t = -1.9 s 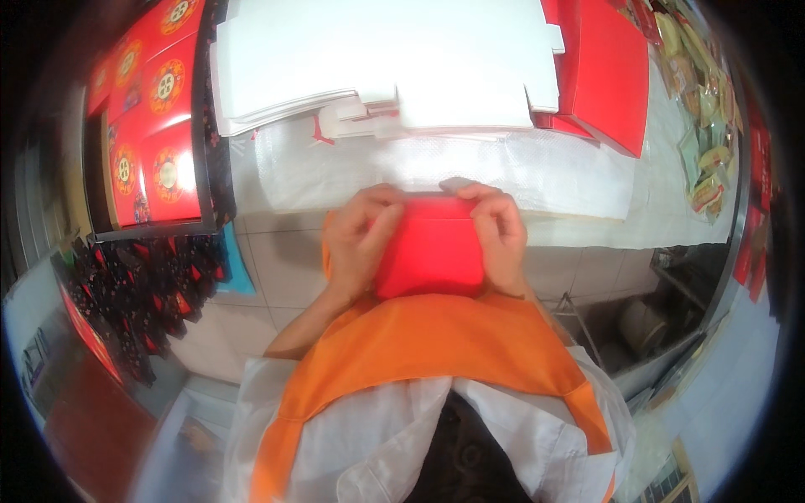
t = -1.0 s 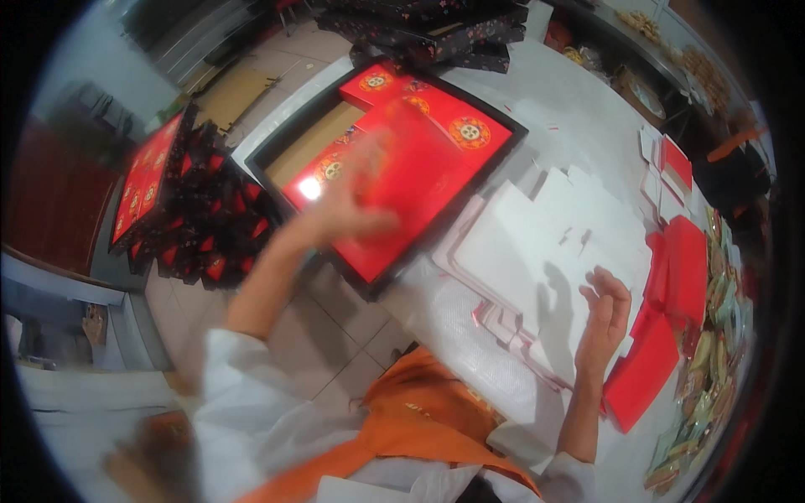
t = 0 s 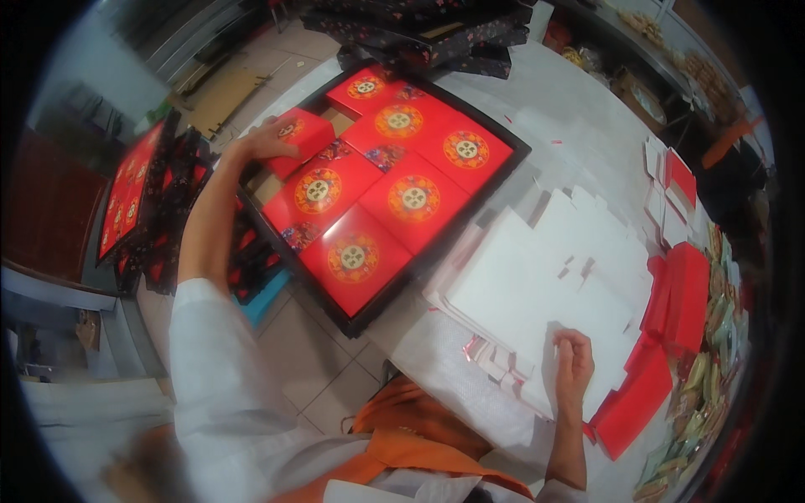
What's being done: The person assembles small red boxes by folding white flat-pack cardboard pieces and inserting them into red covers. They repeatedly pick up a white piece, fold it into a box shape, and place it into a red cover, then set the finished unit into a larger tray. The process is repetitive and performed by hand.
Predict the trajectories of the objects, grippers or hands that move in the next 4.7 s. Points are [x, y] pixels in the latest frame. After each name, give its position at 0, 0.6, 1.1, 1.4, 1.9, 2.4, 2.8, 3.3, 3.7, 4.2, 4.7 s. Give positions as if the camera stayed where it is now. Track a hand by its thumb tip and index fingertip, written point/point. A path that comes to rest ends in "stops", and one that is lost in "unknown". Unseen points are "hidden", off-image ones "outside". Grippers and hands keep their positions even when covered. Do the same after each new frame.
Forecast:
red box with gold emblem: [297, 138] [298, 141] [315, 132] [324, 122] stops
red and white folding box: [543, 304] [543, 304] [543, 304] [543, 304] [531, 313] [531, 318] [541, 314] [541, 311] [545, 307] [540, 315] [571, 312]
left hand: [294, 156]/[292, 118] [304, 166]/[303, 131] [312, 142]/[293, 142] [329, 144]/[320, 138] [476, 279]/[467, 240] [467, 275]/[470, 248] [489, 272]/[494, 250] [481, 265]/[489, 249] [494, 265]/[493, 220] [515, 283]/[519, 260] [436, 294]/[444, 248]
right hand: [566, 342]/[562, 336] [566, 341]/[561, 337] [564, 342]/[559, 337] [560, 338]/[557, 332] [557, 368]/[573, 343] stops

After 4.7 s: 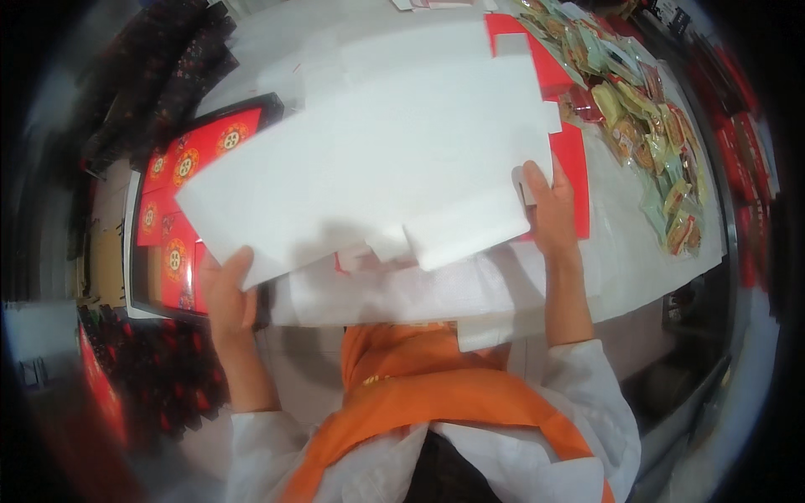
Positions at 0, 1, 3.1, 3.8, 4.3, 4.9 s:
red and white folding box: [377, 163] [423, 280] [404, 329] [405, 334] [415, 298] [428, 350]
left hand: [242, 252]/[232, 219] [393, 289]/[377, 282] [397, 309]/[398, 298] [405, 311]/[408, 300] [345, 249]/[332, 227] [383, 326]/[381, 317]
right hand: [524, 165]/[529, 140] [478, 242]/[453, 244] [435, 297]/[415, 274] [440, 319]/[424, 289] [447, 297]/[463, 231] [467, 314]/[457, 310]

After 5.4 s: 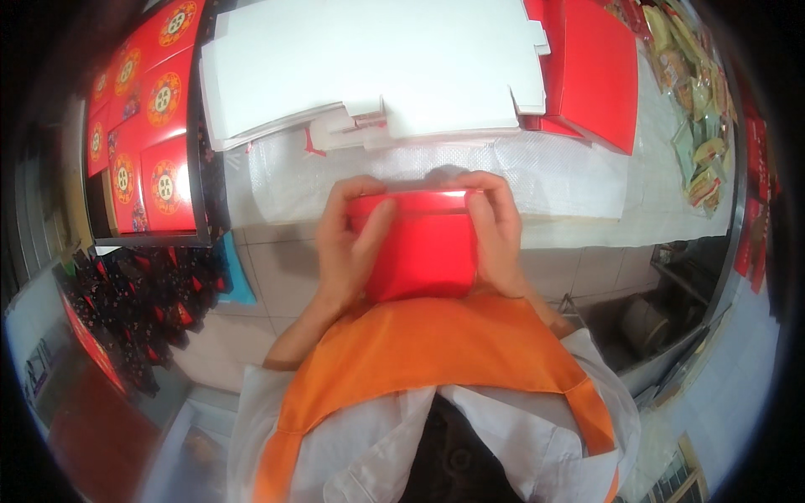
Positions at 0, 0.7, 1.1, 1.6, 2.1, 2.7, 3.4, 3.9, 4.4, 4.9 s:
red and white folding box: [421, 248] [423, 251] [419, 258] [369, 97] [363, 84] [376, 112] [397, 115] [418, 257] stops
plastic-wrapped pastry: hidden hidden hidden hidden [705, 102] [492, 34] hidden hidden hidden hidden
left hand: [384, 207]/[376, 191] [369, 215]/[360, 233] [392, 256]/[371, 230] [318, 110]/[275, 70] [288, 100]/[269, 81] [298, 147]/[257, 108] [325, 148]/[292, 122] [366, 241]/[373, 208] [380, 225]/[367, 212] [382, 212]/[382, 210]
right hand: [471, 196]/[463, 186] [486, 205]/[454, 212] [447, 233]/[432, 193] [646, 63]/[676, 58] [711, 107]/[722, 107] [522, 17]/outside [486, 123]/[488, 69] [468, 204]/[462, 213] [472, 212]/[478, 198] [469, 205]/[462, 202]

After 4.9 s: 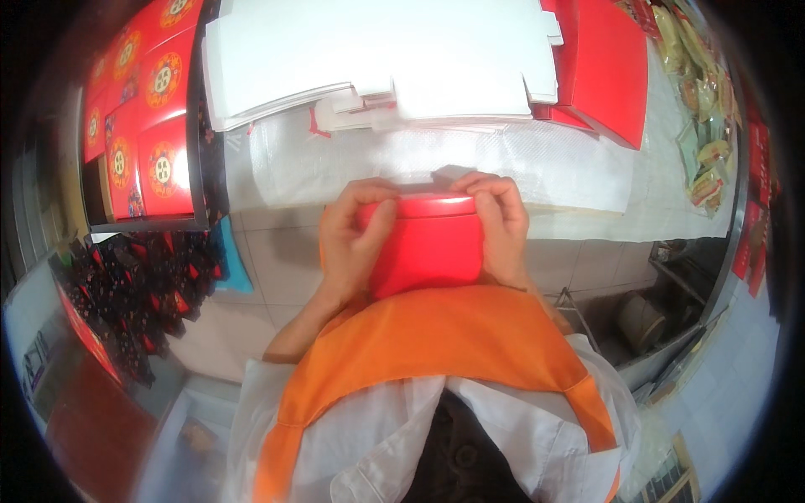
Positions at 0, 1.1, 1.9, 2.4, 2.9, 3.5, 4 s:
red box with gold emblem: [93, 127] [93, 127] [93, 127] [93, 127] [76, 139] [78, 190] [79, 182]
red and white folding box: [428, 245] [373, 207] [98, 189] [108, 186] [90, 191] [110, 230] [111, 221]
black tray of red boxes: [147, 107] [147, 107] [147, 107] [147, 107] [143, 106] [148, 144] [151, 132]
left hand: [389, 202]/[389, 199] [284, 318]/[384, 149] [107, 202]/[87, 184] [122, 176]/[104, 172] [164, 203]/[166, 205] [194, 238]/[187, 243] [121, 227]/[105, 238]
right hand: [478, 196]/[471, 193] [449, 48]/[433, 57] outside [363, 3]/[352, 2] outside outside outside

